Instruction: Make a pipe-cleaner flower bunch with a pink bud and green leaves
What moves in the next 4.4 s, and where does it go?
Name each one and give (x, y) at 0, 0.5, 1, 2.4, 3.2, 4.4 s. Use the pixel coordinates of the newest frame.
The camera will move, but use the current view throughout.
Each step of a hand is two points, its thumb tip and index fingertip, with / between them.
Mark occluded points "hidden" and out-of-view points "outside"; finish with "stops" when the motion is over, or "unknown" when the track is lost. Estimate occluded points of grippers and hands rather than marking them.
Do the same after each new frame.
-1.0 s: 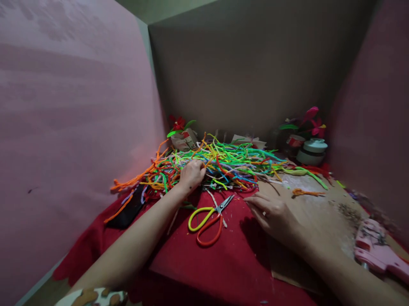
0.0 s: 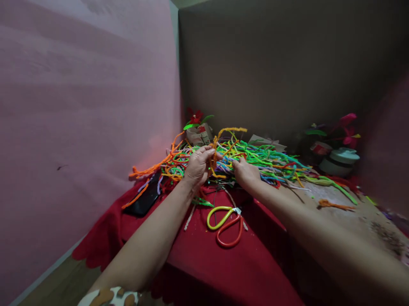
golden yellow pipe cleaner bunch: (216, 146) (225, 154) (252, 147) (216, 175) (221, 170) (224, 175)
left hand: (216, 150)/(214, 150) (228, 159)/(223, 163) (230, 159)/(223, 166) (228, 163)/(232, 160) (231, 164)/(233, 164) (227, 151)/(237, 152)
right hand: (236, 168)/(231, 168) (242, 158)/(246, 159) (258, 141)/(262, 142) (239, 165)/(236, 166) (252, 146)/(259, 147) (233, 171)/(237, 174)

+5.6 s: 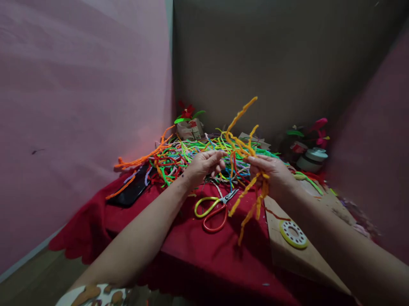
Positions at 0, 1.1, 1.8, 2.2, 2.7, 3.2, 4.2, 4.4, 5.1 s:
golden yellow pipe cleaner bunch: (254, 166) (259, 190) (260, 195) (260, 196) (256, 190) (236, 178) (256, 172) (255, 181) (259, 183)
left hand: (224, 153)/(228, 160) (165, 132)/(168, 135) (169, 147)/(169, 137) (197, 148)/(196, 148) (184, 129)/(183, 134) unknown
right hand: (248, 158)/(249, 162) (251, 181)/(255, 185) (253, 181)/(253, 183) (252, 181)/(247, 180) (249, 180)/(245, 178) (233, 163)/(235, 159) (251, 160)/(248, 158) (248, 167)/(245, 172) (253, 181)/(250, 171)

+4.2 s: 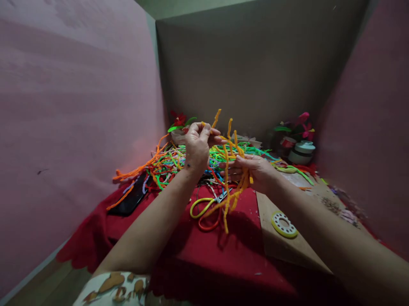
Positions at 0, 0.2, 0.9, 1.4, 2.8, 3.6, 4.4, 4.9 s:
golden yellow pipe cleaner bunch: (240, 170) (238, 179) (241, 180) (240, 180) (243, 160) (216, 201) (212, 199) (212, 199)
left hand: (209, 125)/(209, 128) (212, 125)/(211, 128) (241, 164)/(238, 159) (237, 167)/(233, 165) (218, 211)/(219, 209) (177, 181)/(181, 179) (182, 180)/(175, 188) (156, 174)/(146, 182)
right hand: (234, 160)/(232, 159) (231, 166)/(229, 172) (235, 179)/(233, 169) (242, 167)/(243, 167) (247, 168)/(249, 169) (220, 208)/(221, 206) (191, 187)/(184, 187) (200, 158)/(195, 160)

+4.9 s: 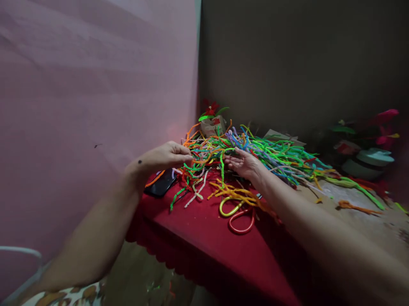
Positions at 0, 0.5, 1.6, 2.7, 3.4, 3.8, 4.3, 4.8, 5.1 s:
golden yellow pipe cleaner bunch: (243, 196) (243, 196) (250, 198) (260, 200) stops
golden yellow pipe cleaner: hidden (195, 136) (215, 128) (259, 186) (269, 173) (256, 162) (238, 154) (244, 150) (292, 174)
left hand: (194, 162)/(183, 169) (195, 137)/(195, 145) (211, 134)/(210, 134) (271, 185)/(280, 182) (274, 179)/(274, 185) (256, 152)/(254, 152) (234, 141)/(235, 140) (229, 139)/(233, 137) (263, 155)/(267, 153)
right hand: (233, 151)/(227, 153) (231, 154)/(227, 151) (260, 205)/(256, 213) (278, 193)/(269, 192) (270, 194)/(264, 197) (264, 201)/(261, 206) (266, 204)/(261, 211) (279, 195)/(268, 186) (298, 185)/(293, 162)

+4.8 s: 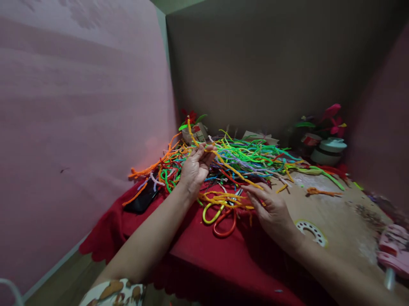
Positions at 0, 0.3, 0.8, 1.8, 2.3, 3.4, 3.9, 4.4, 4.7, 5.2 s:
golden yellow pipe cleaner: (217, 156) (255, 172) (250, 193) (259, 198) (275, 157) (270, 165) (264, 168) (257, 170) stops
left hand: (203, 146)/(205, 145) (233, 158)/(235, 156) (228, 157)/(229, 154) (222, 147)/(223, 142) (261, 159)/(258, 156) (274, 165)/(270, 168) (270, 170)/(268, 173) (263, 168)/(259, 170) (263, 167)/(259, 170) (266, 171)/(261, 175)
right hand: (250, 193)/(240, 187) (258, 183)/(252, 163) (285, 213)/(253, 223) (324, 197)/(306, 233) (347, 146)/(348, 157) (276, 169)/(272, 165) (264, 184)/(259, 189) (265, 183)/(262, 182) (263, 185)/(262, 185) (262, 188)/(266, 188)

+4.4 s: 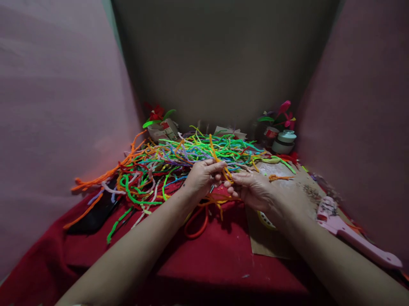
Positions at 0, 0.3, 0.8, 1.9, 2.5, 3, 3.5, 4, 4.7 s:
golden yellow pipe cleaner: (223, 167) (222, 168) (222, 167) (225, 170) (230, 169) (230, 171) (240, 157) (232, 163) (226, 166)
left hand: (228, 164)/(226, 166) (227, 163)/(225, 167) (231, 167)/(227, 171) (232, 171)/(225, 179) (228, 180)/(225, 185) (229, 173)/(226, 177) unknown
right hand: (231, 179)/(228, 178) (228, 181)/(229, 181) (228, 184)/(232, 183) (230, 180)/(233, 186) (231, 185)/(233, 192) (236, 178)/(233, 184) (251, 161)/(250, 167) (244, 167)/(243, 172) (236, 181)/(235, 188)

